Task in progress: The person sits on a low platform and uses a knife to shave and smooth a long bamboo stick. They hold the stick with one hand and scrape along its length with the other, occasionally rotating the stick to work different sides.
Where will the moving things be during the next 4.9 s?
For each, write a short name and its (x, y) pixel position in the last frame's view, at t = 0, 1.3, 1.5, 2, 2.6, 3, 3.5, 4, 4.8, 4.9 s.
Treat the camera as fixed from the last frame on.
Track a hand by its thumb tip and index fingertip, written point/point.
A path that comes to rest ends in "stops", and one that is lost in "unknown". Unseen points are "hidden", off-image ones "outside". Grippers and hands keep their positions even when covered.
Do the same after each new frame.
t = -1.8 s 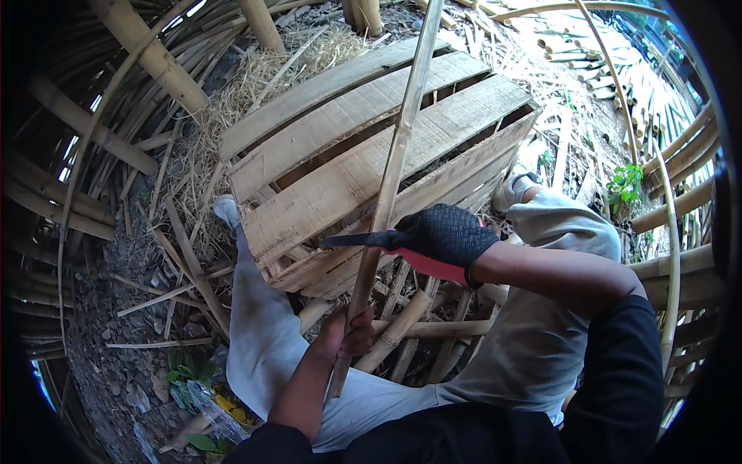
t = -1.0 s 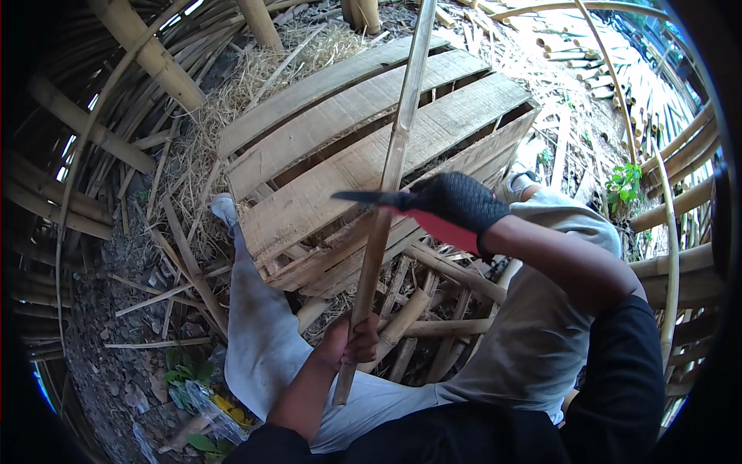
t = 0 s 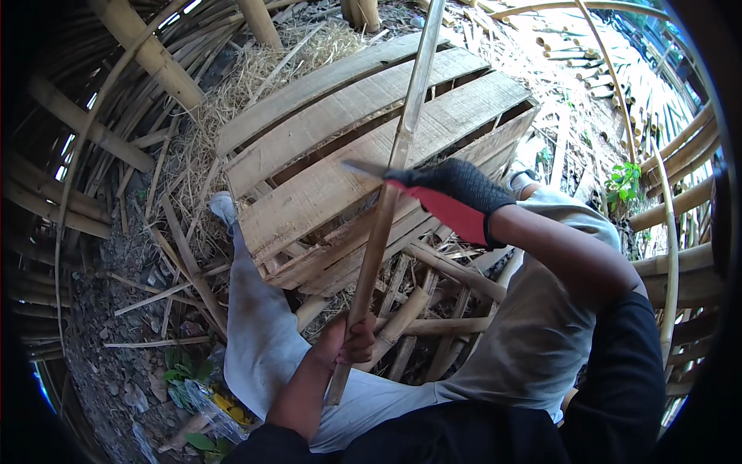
long split bamboo stick: (392, 188) (398, 170) (398, 167) (394, 178) (381, 181) (381, 180) (371, 202) (378, 169) (397, 170) (399, 166)
pink-handled knife: (392, 175) (381, 204) (386, 192) (389, 164) (395, 161) (395, 161) (383, 185) (402, 112) (410, 112) (401, 129)
left hand: (359, 312)/(350, 333) (354, 302)/(352, 329) (350, 300)/(354, 329) (341, 300)/(357, 328) (277, 312)/(320, 337) (260, 326)/(302, 330) (276, 337)/(311, 335) (322, 309)/(344, 323) (350, 281)/(362, 311) (349, 284)/(360, 314)
right hand: (403, 187)/(403, 193) (390, 213)/(397, 189) (398, 193)/(397, 179) (407, 155)/(402, 151) (407, 148)/(405, 146) (407, 151)/(405, 146) (398, 172)/(396, 163) (414, 126)/(424, 121) (416, 122)/(428, 134) (411, 131)/(431, 152)

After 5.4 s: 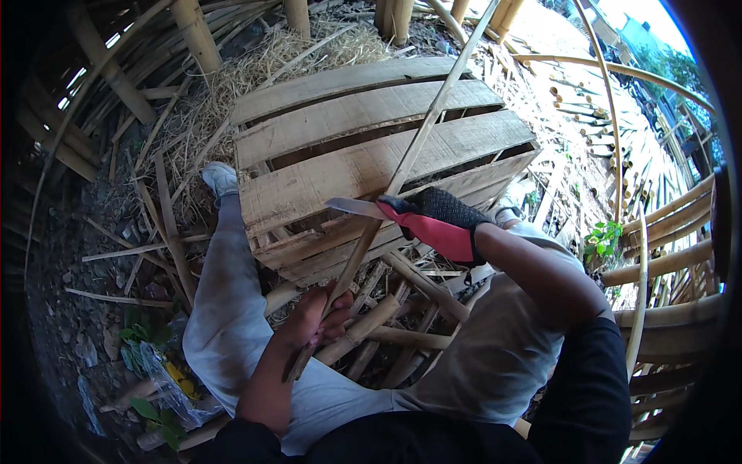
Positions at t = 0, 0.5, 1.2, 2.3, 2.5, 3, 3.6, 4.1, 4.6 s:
long split bamboo stick: (399, 179) (403, 181) (403, 182) (399, 192) (404, 191) (407, 191) (350, 216) (330, 213) (325, 205)
pink-handled knife: (378, 210) (382, 199) (416, 136) (394, 175) (380, 221) (420, 150) (335, 179) (323, 175) (322, 169)
left hand: (331, 274)/(335, 309) (332, 283)/(331, 315) (335, 291)/(330, 314) (337, 294)/(331, 315) (338, 294)/(332, 315) (334, 285)/(337, 316) (282, 275)/(300, 295) (162, 324)/(164, 324) (200, 345)/(189, 354)
right hand: (391, 191)/(407, 208) (405, 179)/(428, 204) (428, 161)/(439, 180) (414, 196)/(412, 193) (406, 213)/(402, 213) (419, 176)/(423, 172) (357, 187)/(358, 178) (336, 175)/(352, 170) (330, 170)/(345, 162)

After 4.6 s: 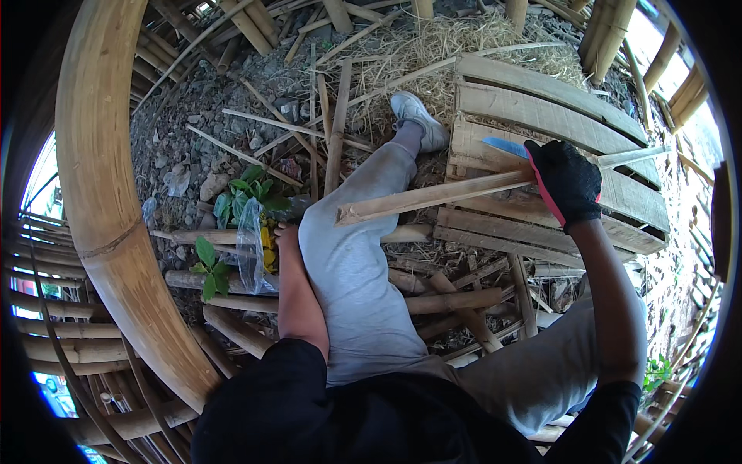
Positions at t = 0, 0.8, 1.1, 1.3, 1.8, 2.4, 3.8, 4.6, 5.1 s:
black smartphone: hidden (271, 181) (301, 176) (291, 179) (283, 184) (275, 197) hidden hidden hidden
left hand: (300, 232)/(283, 233) (267, 173)/(262, 166) (268, 173)/(300, 148) (260, 180)/(292, 148) (250, 190)/(284, 149) (240, 213)/(280, 149) (299, 219)/(276, 217) (331, 180)/(337, 167) (376, 168)/(381, 159)

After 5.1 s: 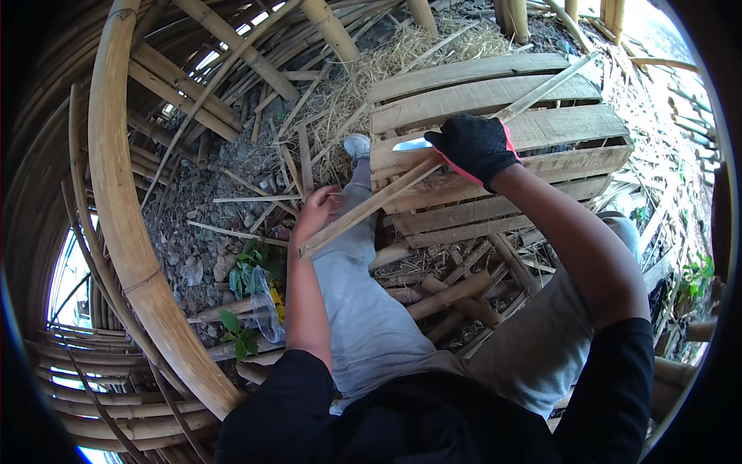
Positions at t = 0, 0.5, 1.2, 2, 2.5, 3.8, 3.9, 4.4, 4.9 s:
long split bamboo stick: (427, 168) (426, 167) (429, 168) (427, 170) (431, 168) (479, 136) (480, 135) (483, 141) (481, 147)
pink-handled knife: (429, 143) (426, 143) (427, 145) (427, 145) (428, 145) (482, 79) (490, 84) (491, 125) (499, 126)
left hand: (341, 207)/(345, 198) (360, 205)/(370, 205) (359, 217)/(364, 220) (352, 183)/(347, 181) (339, 201)/(354, 237) (420, 185)/(431, 200) (419, 186)/(430, 203) (402, 210)/(402, 222) (409, 216)/(408, 223)
right hand: (435, 139)/(454, 144) (433, 139)/(454, 145) (432, 141)/(454, 147) (430, 141)/(450, 145) (434, 144)/(451, 146) (488, 88)/(502, 87) (496, 100)/(503, 92) (489, 133)/(505, 157) (502, 129)/(521, 160)

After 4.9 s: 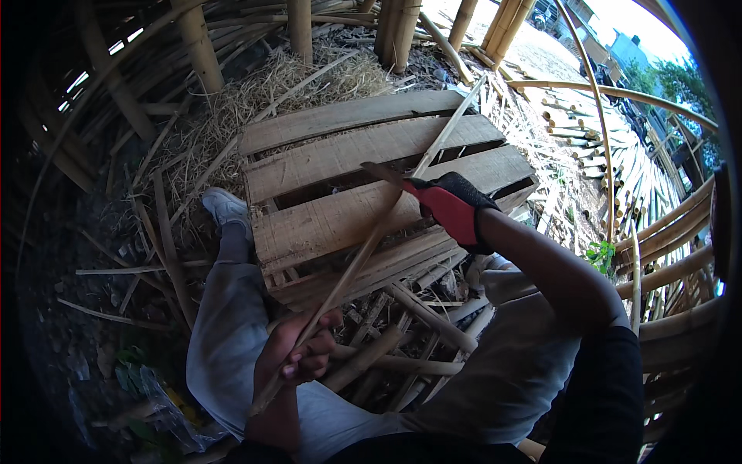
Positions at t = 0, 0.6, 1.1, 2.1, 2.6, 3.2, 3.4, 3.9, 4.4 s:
long split bamboo stick: (391, 216) (402, 221) (407, 206) (403, 213) (396, 225) stops
pink-handled knife: (403, 183) (434, 190) (433, 178) (417, 178) (398, 205) (375, 244) (377, 244) (369, 256) (386, 230)
left hand: (314, 310)/(318, 322) (322, 303)/(330, 320) (327, 285)/(331, 301) (331, 295)/(335, 307) (331, 294)/(335, 309) (339, 300)/(342, 310) stops
right hand: (409, 188)/(428, 218) (443, 203)/(447, 215) (441, 200)/(445, 214) (408, 197)/(417, 221) (404, 209)/(420, 239) (390, 236)/(399, 247) (387, 237)/(394, 246) (389, 245)/(388, 246) (392, 240)/(403, 254)

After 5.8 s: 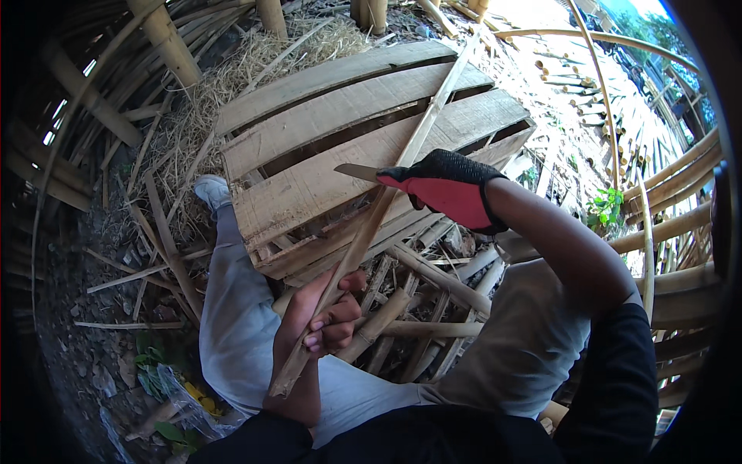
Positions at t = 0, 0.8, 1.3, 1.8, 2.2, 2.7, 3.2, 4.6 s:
long split bamboo stick: (391, 188) (392, 181) (390, 184) (390, 186) (386, 191) (401, 191) (416, 159) (407, 159)
pink-handled knife: (381, 176) (412, 136) (403, 153) (369, 215) (395, 153) (387, 197) (419, 145) (416, 132)
left hand: (337, 267)/(341, 283) (334, 264)/(334, 280) (330, 264)/(333, 281) (335, 263)/(338, 280) (333, 264)/(339, 282) (346, 263)/(362, 287) (320, 269)/(341, 281) (319, 260)/(332, 285)
right hand: (394, 154)/(425, 183) (398, 151)/(421, 176) (411, 161)/(430, 186) (400, 197)/(404, 206) (390, 179)/(405, 180) (404, 204)/(392, 189) (423, 153)/(418, 134) (427, 137)/(444, 159)

